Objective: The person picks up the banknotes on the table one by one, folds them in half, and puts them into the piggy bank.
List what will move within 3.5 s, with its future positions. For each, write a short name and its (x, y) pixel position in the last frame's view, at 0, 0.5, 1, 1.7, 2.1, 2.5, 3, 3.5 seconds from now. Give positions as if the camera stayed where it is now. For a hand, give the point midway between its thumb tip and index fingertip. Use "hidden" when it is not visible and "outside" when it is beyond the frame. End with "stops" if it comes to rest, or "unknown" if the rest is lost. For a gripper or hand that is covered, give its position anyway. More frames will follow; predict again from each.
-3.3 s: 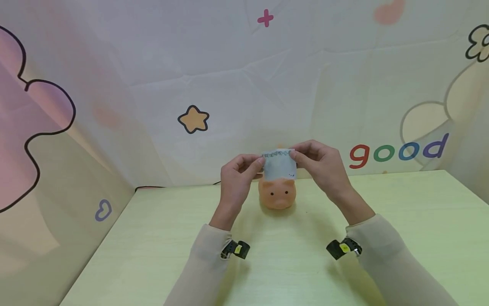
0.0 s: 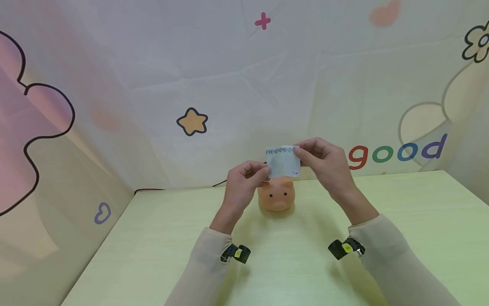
right hand: (294, 150) (295, 150) (297, 148) (298, 147) (298, 147) (295, 149) (289, 153) (283, 157)

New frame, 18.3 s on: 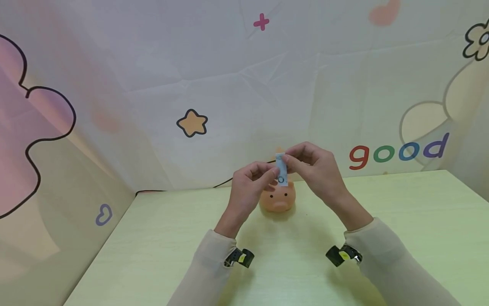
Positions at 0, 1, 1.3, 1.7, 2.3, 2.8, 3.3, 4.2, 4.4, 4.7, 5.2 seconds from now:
left hand: (278, 170) (279, 172) (280, 173) (280, 173) (281, 174) (283, 175) stops

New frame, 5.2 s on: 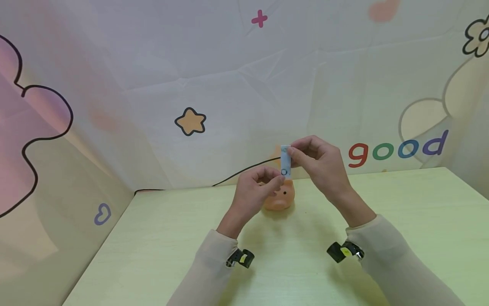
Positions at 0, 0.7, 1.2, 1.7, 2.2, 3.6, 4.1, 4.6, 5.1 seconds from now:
light blue banknote: (286, 162) (287, 161) (292, 154) (291, 152) (284, 149) (276, 164) stops
left hand: (284, 177) (283, 175) (274, 166) (269, 167) (268, 173) stops
right hand: (289, 151) (291, 149) (298, 143) (296, 142) (289, 139) (280, 152) stops

